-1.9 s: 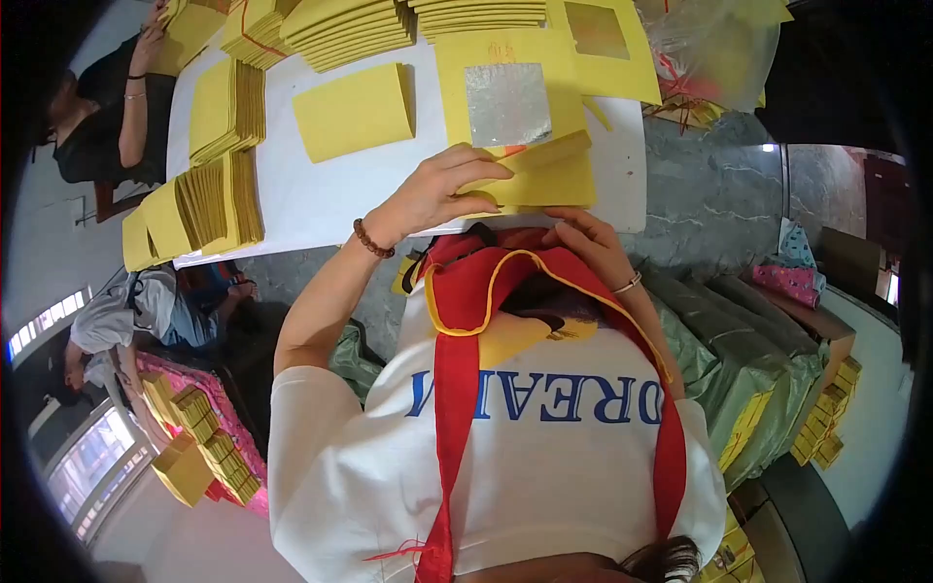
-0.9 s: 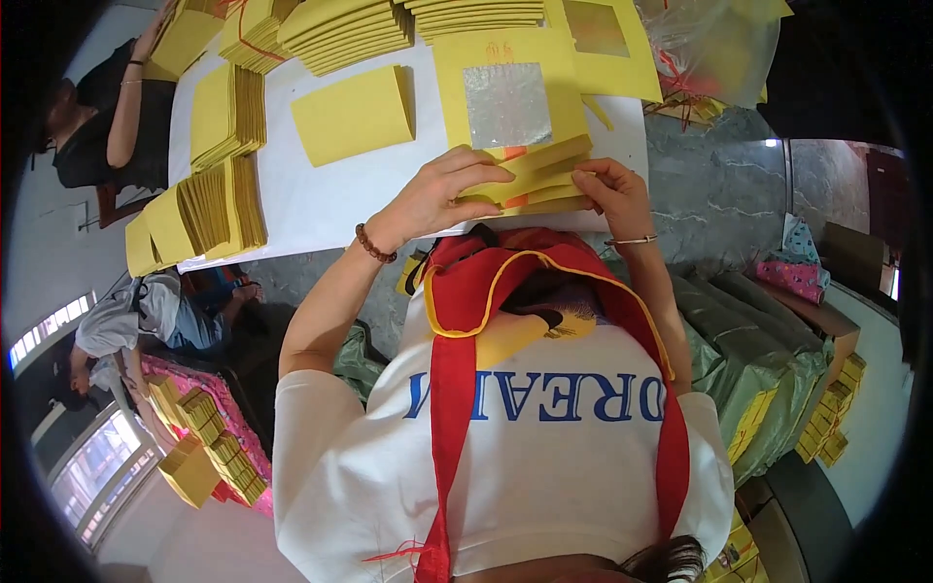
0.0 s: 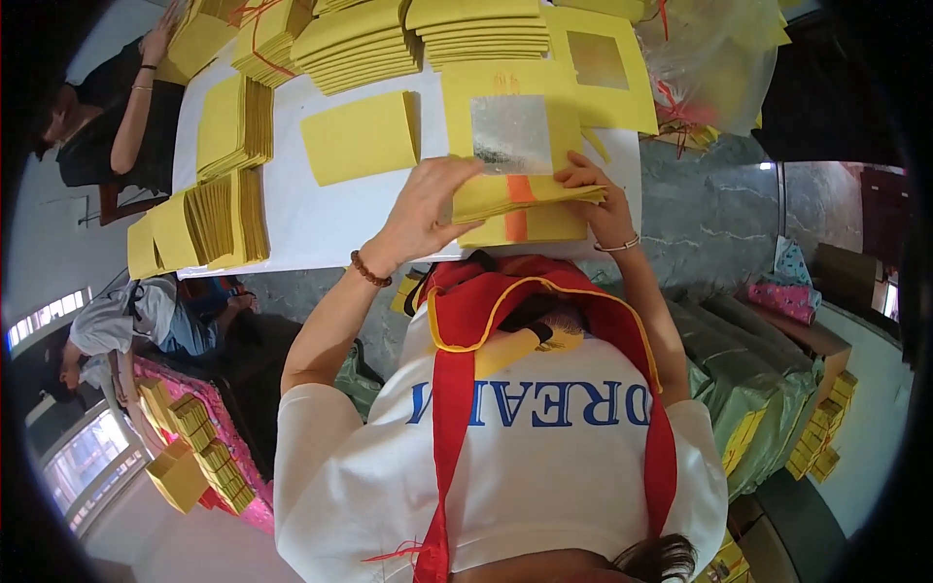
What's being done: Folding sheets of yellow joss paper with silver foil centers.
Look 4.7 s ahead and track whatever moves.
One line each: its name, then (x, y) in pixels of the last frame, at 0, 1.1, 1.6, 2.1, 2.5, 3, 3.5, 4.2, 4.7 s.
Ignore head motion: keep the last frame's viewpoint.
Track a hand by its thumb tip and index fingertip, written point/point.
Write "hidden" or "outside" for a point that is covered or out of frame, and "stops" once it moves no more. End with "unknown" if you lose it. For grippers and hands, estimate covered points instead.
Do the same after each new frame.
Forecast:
yellow joss paper sheaf with silver foil: (516, 143) (517, 164) (512, 164) (513, 166) (511, 166) (506, 159) (359, 140) stops
left hand: (473, 208)/(485, 171) (466, 185)/(460, 177) (455, 179)/(428, 138) (534, 202)/(540, 151) (509, 197)/(517, 154) (506, 197)/(528, 157) (356, 163)/(378, 131) (386, 171)/(379, 138) (488, 239)/(500, 203)
right hand: (566, 202)/(566, 185) (557, 186)/(577, 145) (553, 185)/(562, 159) (550, 192)/(567, 157) (516, 246)/(515, 196) (595, 185)/(595, 159) (563, 206)/(560, 183) (568, 198)/(567, 175) (563, 196)/(563, 176)

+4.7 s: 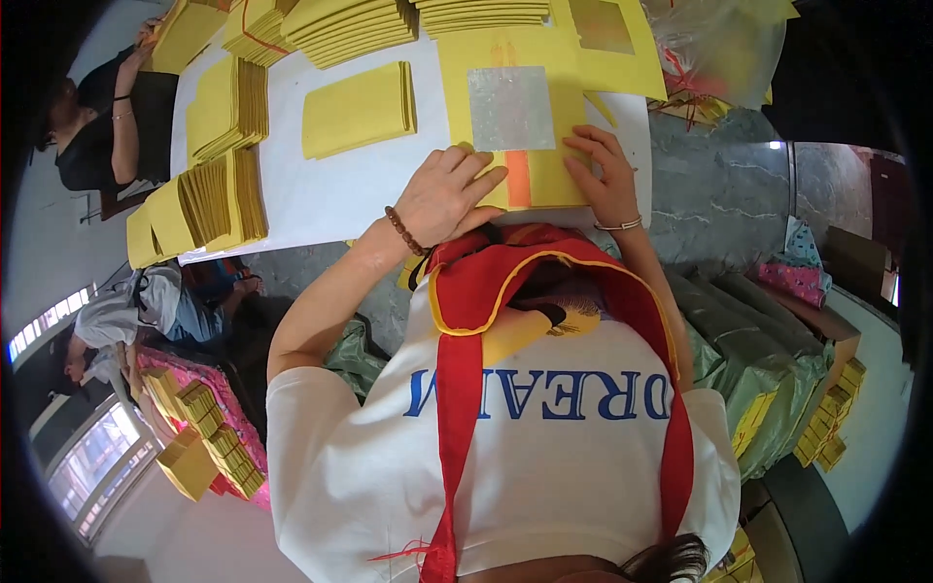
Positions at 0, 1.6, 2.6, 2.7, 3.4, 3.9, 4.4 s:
yellow joss paper sheaf with silver foil: (512, 117) (511, 108) (512, 107) (512, 106) (521, 149) (527, 125) (517, 124)
left hand: (492, 207)/(504, 169) (488, 190)/(502, 175) (488, 184)/(494, 172) (489, 184)/(496, 171) (463, 190)/(492, 171) (473, 136)/(468, 139) (465, 124)/(455, 119)
right hand: (569, 163)/(570, 142) (585, 166)/(575, 136) (573, 180)/(576, 143) (572, 178)/(576, 144) (578, 176)/(579, 144) (569, 153)/(577, 114) (559, 141)/(569, 112)

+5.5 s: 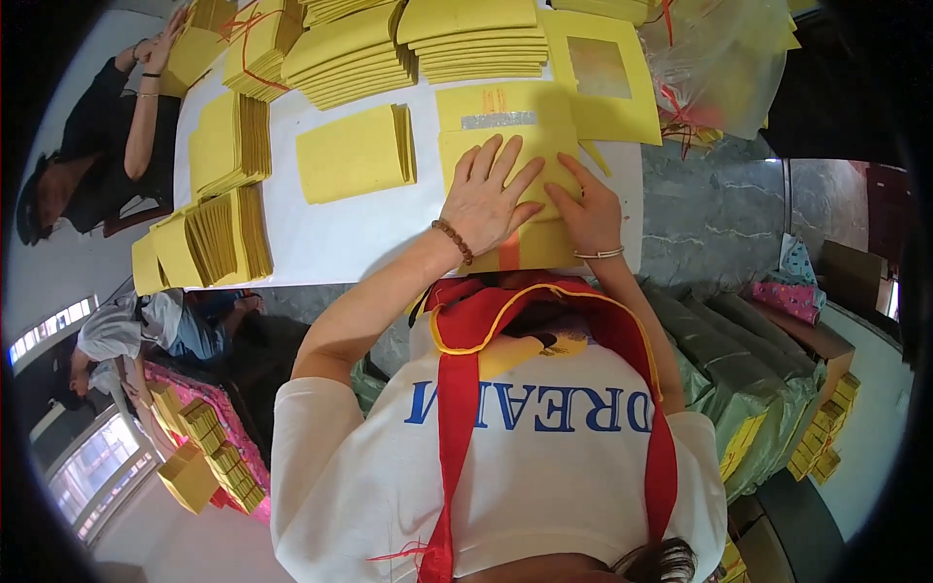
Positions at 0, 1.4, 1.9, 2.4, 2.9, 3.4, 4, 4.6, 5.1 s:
yellow joss paper sheaf with silver foil: (510, 176) (361, 154) (363, 153) (360, 140) (351, 135) stops
left hand: (534, 205)/(538, 161) (350, 176)/(368, 146) (377, 188)/(372, 151) (374, 175)/(368, 138) (482, 258)/(495, 224) (490, 241)/(488, 233) (489, 220)/(484, 220) (451, 224)/(485, 203) (457, 213)/(456, 210)
right hand: (549, 190)/(563, 156) (590, 216)/(585, 197) (586, 216)/(582, 199) (584, 211)/(581, 194) (576, 213)/(575, 192) (600, 201)/(577, 191) (580, 215)/(573, 196) (575, 227)/(582, 204) (556, 214)/(564, 185)

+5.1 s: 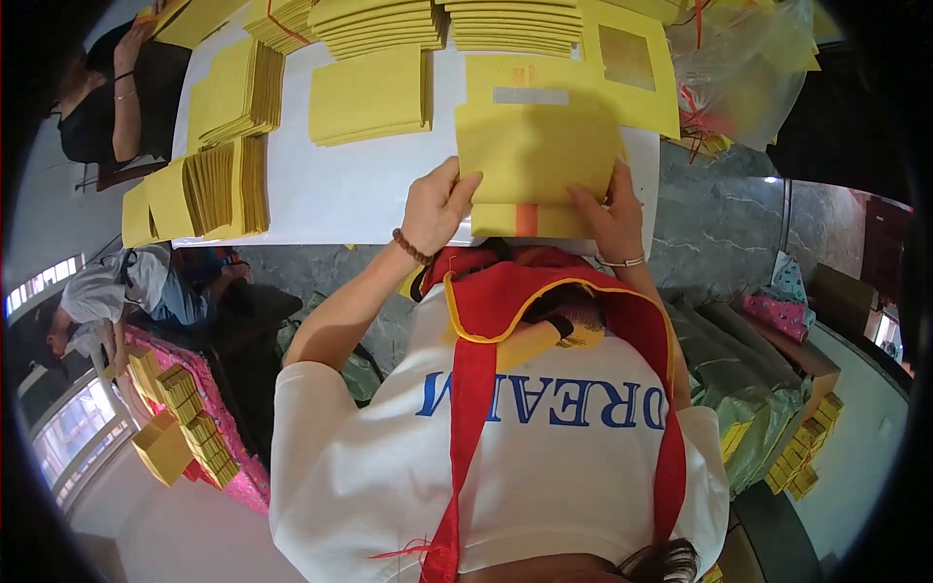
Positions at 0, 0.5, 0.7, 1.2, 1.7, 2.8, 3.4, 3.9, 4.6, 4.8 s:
yellow joss paper sheaf with silver foil: (536, 154) (528, 152) (527, 152) (527, 151) (528, 153) (368, 91) (369, 90) (358, 83) stops
left hand: (474, 179)/(472, 177) (471, 164)/(448, 124) (471, 164)/(449, 126) (540, 183)/(549, 143) (536, 187)/(546, 146) (355, 115)/(373, 83) (368, 137)/(377, 90) (504, 242)/(522, 200) (502, 209)/(502, 201) (503, 205)/(498, 199)
right hand: (575, 190)/(584, 163) (567, 170)/(580, 139) (568, 168)/(582, 138) (567, 166)/(580, 139) (541, 238)/(547, 196) (607, 195)/(602, 177) (594, 199)/(597, 178) (578, 203)/(581, 182) (613, 189)/(583, 184) (619, 191)/(583, 184)

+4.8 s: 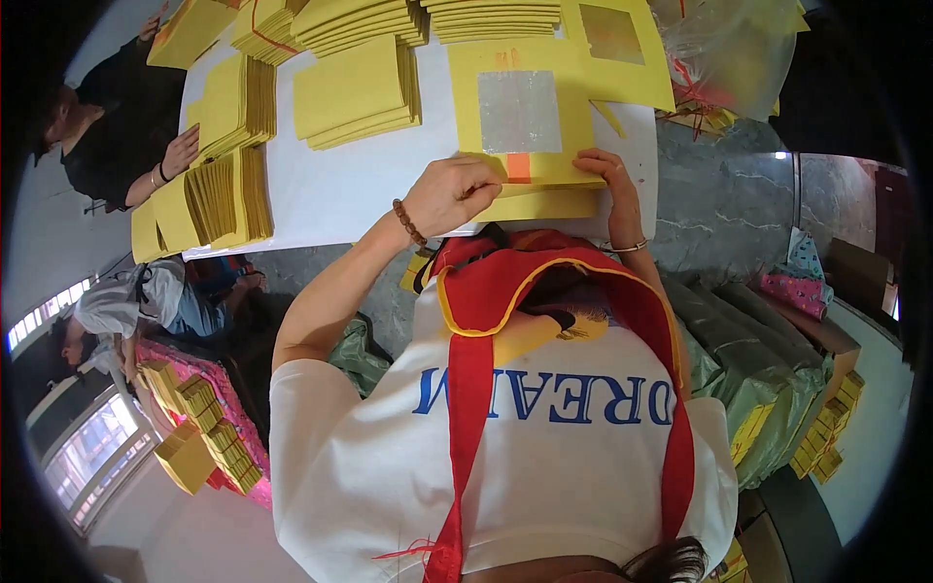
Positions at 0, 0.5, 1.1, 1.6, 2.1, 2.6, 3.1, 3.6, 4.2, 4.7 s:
yellow joss paper sheaf with silver foil: (522, 115) (522, 115) (522, 117) (532, 150) (523, 140) (519, 139) (518, 137) (519, 137) (455, 98) (355, 87)
left hand: (496, 190)/(491, 185) (492, 186)/(494, 185) (458, 173)/(487, 146) (474, 188)/(474, 177) (471, 151)/(467, 153) (468, 147)/(458, 123) (542, 172)/(544, 130) (531, 186)/(543, 146) (427, 134)/(459, 90) (350, 120)/(370, 85)
right hand: (614, 167)/(578, 163) (612, 170)/(579, 162) (583, 177)/(586, 158) (571, 202)/(569, 175) (562, 157)/(576, 120) (559, 151)/(572, 118) (558, 157)/(572, 121) (540, 219)/(547, 166) (611, 178)/(605, 153) (588, 180)/(585, 160)

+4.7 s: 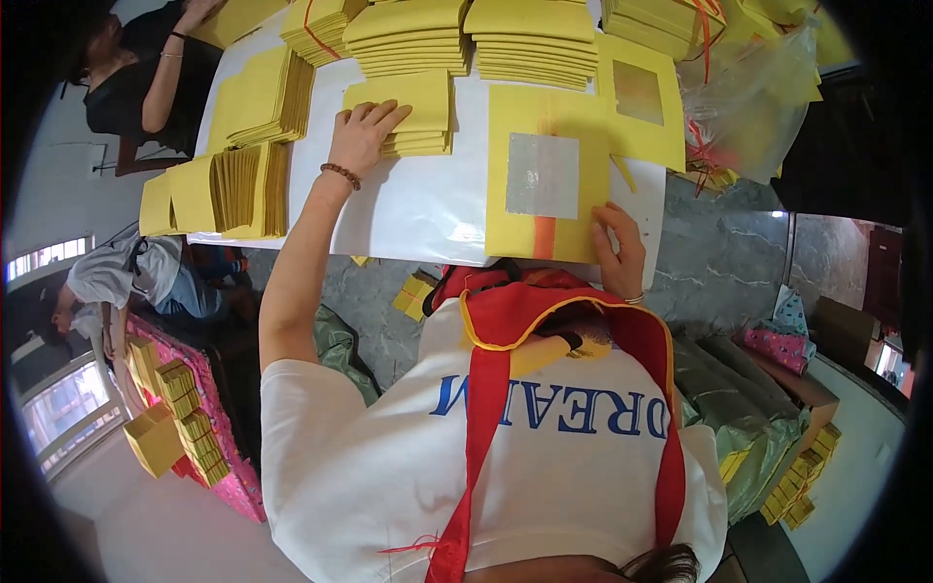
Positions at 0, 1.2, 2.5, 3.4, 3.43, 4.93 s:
left hand: (380, 135)/(406, 105) (508, 251)/(523, 227) (507, 260)/(533, 238) (512, 250)/(523, 235) (513, 248)/(522, 235) (505, 228)/(509, 224)

